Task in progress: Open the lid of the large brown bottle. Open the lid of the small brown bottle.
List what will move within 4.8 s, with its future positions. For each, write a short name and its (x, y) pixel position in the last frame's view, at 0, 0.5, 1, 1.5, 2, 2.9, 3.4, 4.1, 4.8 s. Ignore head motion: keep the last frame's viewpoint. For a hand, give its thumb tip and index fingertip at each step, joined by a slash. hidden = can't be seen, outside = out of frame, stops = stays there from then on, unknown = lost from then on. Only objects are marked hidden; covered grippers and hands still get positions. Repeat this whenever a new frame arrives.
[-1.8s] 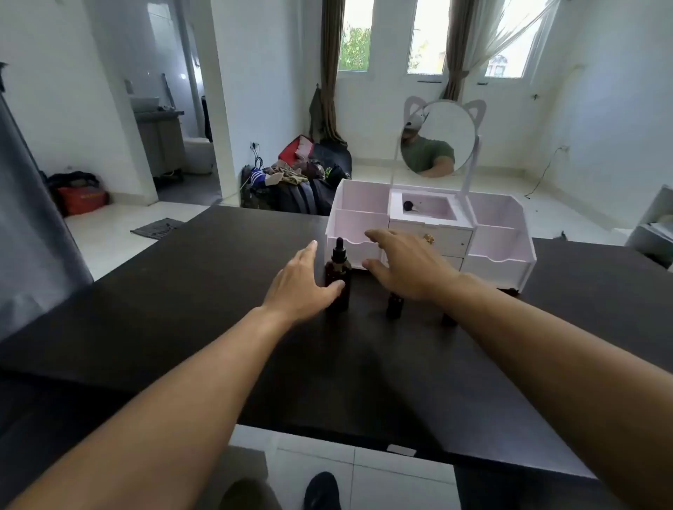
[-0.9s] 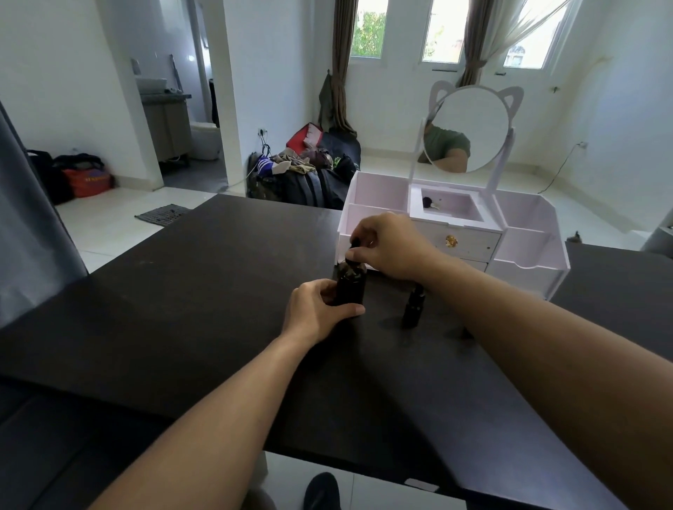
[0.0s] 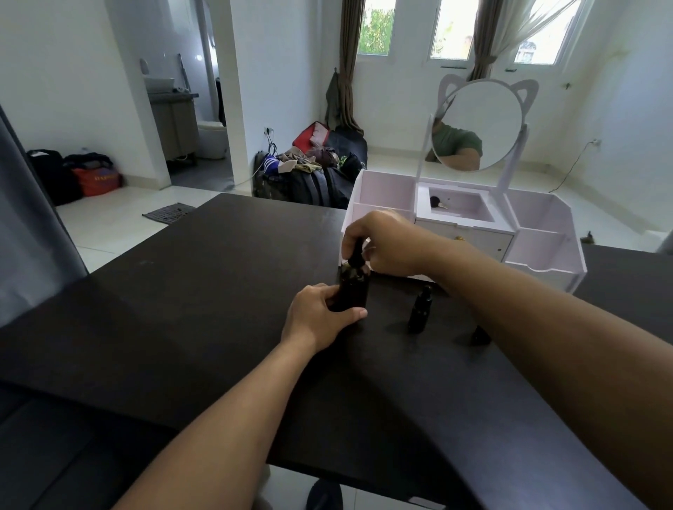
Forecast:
small brown bottle: (419, 318) (419, 318) (419, 318) (419, 318) (419, 318) (415, 319) (364, 322) (358, 325) (359, 324)
small black dropper cap: (426, 292) (426, 292) (426, 292) (426, 292) (426, 292) (420, 297) (368, 301) (361, 304) (362, 302)
left hand: (365, 310)/(351, 294) (365, 307)/(351, 290) (366, 307)/(350, 291) (364, 306)/(349, 289) (359, 304)/(342, 281) (366, 336)/(343, 333) (375, 342)/(352, 318) (370, 333)/(355, 329) (371, 333)/(354, 324)
right hand: (372, 254)/(346, 255) (365, 255)/(342, 250) (374, 250)/(345, 250) (363, 251)/(343, 249) (366, 250)/(338, 232) (427, 303)/(411, 294) (369, 302)/(359, 290) (365, 305)/(349, 299) (370, 305)/(349, 299)

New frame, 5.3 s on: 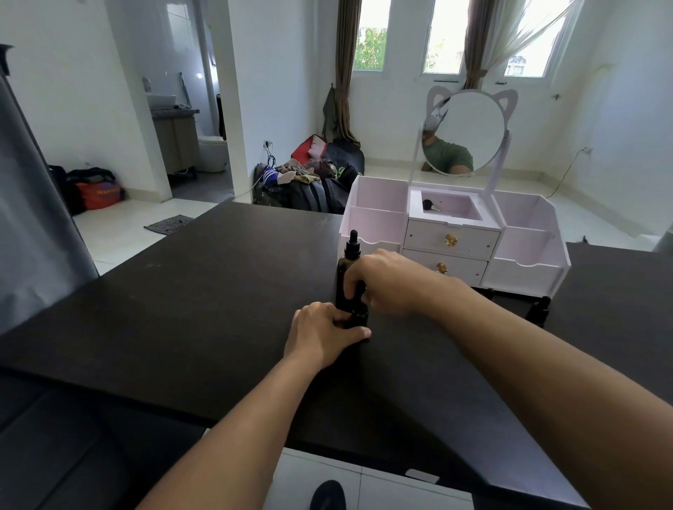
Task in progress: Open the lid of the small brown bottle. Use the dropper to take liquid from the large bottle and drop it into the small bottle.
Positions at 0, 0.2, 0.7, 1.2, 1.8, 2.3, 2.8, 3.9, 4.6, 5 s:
large black dropper cap: (352, 246) (352, 246) (352, 246) (352, 246) (352, 249) (352, 248) (353, 248) (370, 231) (368, 250) (375, 231)
small black dropper cap: (360, 292) (365, 270) (391, 295) (386, 304) (381, 310) stops
right hand: (368, 292)/(345, 292) (373, 275)/(349, 272) (386, 297)/(386, 290) (377, 308)/(384, 291) (345, 229)/(344, 237) (346, 224)/(340, 231) (350, 223)/(343, 230) (365, 208)/(359, 214) (362, 228)/(356, 238) (370, 209)/(364, 216)

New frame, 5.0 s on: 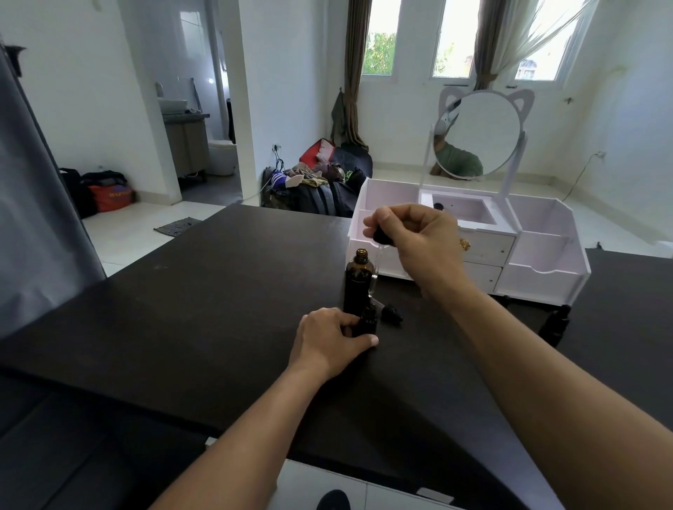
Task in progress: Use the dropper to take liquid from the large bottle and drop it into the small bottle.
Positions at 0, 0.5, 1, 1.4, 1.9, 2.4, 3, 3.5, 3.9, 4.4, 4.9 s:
large black dropper cap: (384, 233) (374, 190) (363, 235) (362, 240) (361, 244) (385, 193) (381, 236) (378, 252) (372, 254) (382, 219) (372, 199)
right hand: (380, 210)/(373, 217) (374, 168)/(365, 173) (362, 218)/(349, 224) (361, 221)/(347, 231) (358, 222)/(346, 232) (383, 169)/(378, 172) (377, 214)/(369, 220) (373, 231)/(365, 239) (367, 233)/(360, 241) (379, 194)/(372, 202) (368, 177)/(361, 185)

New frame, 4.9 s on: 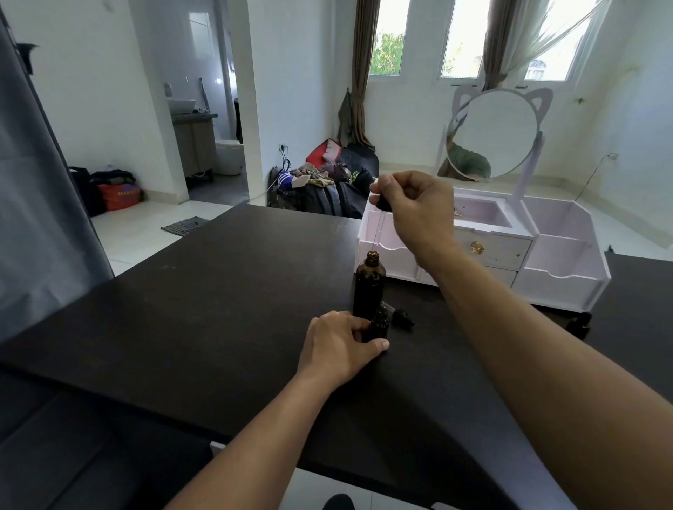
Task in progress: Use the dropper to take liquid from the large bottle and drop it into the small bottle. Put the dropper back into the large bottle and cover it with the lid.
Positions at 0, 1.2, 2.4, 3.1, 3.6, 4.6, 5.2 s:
large black dropper cap: (385, 200) (377, 234) (394, 247) (395, 251) (404, 193) (372, 256) (374, 252)
right hand: (382, 177)/(374, 185) (374, 215)/(365, 219) (389, 224)/(383, 227) (388, 228)/(382, 237) (406, 167)/(399, 171) (366, 239)/(365, 238) (390, 308)/(390, 289)

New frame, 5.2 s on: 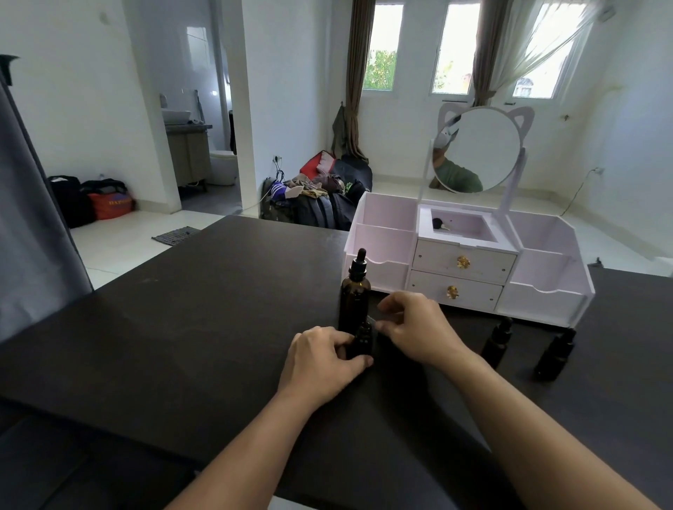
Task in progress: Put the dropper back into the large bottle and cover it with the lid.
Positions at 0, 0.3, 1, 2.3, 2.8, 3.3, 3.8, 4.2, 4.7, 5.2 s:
small black dropper cap: (385, 334) (385, 334) (411, 298) (365, 327) stops
left hand: (373, 350)/(360, 345) (373, 350)/(359, 343) (371, 355)/(357, 349) (371, 355)/(356, 344) (371, 354)/(357, 342) (373, 357)/(360, 345) (373, 358)/(357, 357) (373, 357)/(358, 348) (378, 362)/(356, 362) (375, 361)/(359, 364)
right hand: (375, 324)/(376, 304) (381, 339)/(382, 316) (420, 293)/(406, 285) (370, 324)/(358, 292) (368, 331)/(360, 289) (361, 329)/(365, 284) (357, 332)/(367, 287) (359, 334)/(369, 285) (354, 337)/(368, 289) (357, 334)/(364, 300)

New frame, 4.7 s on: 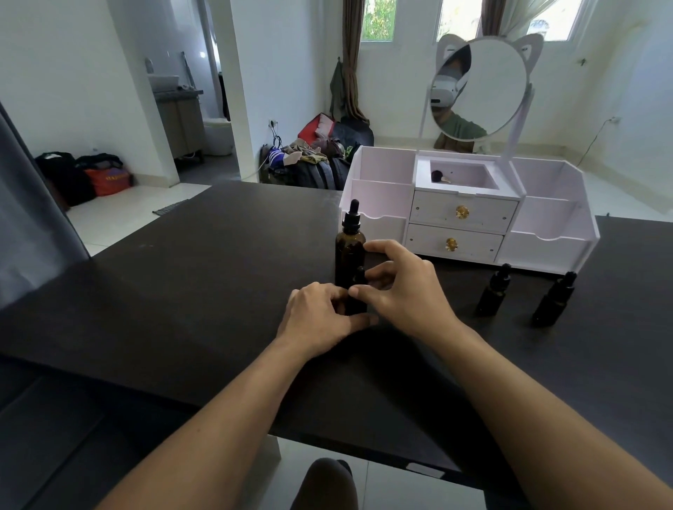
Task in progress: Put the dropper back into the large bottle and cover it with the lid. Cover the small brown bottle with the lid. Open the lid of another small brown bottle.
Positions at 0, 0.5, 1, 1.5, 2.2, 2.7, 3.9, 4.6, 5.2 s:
small brown bottle: (355, 306) (355, 303) (355, 305) (362, 294) (403, 278) (409, 276) (409, 276) hidden hidden
small black dropper cap: (359, 279) (358, 279) (358, 279) (366, 272) (406, 256) (412, 255) (412, 255) hidden hidden
small brown bottle with black cap: (493, 292) (493, 292) (493, 292) (493, 292) (493, 292) (493, 292) (435, 304) (358, 301) (356, 300)
left hand: (375, 313)/(353, 314) (372, 312)/(356, 315) (372, 312)/(355, 317) (375, 304)/(364, 300) (414, 281)/(388, 286) (431, 305)/(423, 300) (444, 324)/(424, 297) (378, 318)/(357, 306) (373, 313)/(354, 305)
right hand: (349, 289)/(362, 240) (353, 287)/(358, 252) (355, 290)/(371, 241) (398, 337)/(395, 298) (451, 356)/(460, 312) (483, 357)/(517, 316) (462, 339)/(457, 304) (351, 285)/(355, 277) (353, 281)/(351, 279)

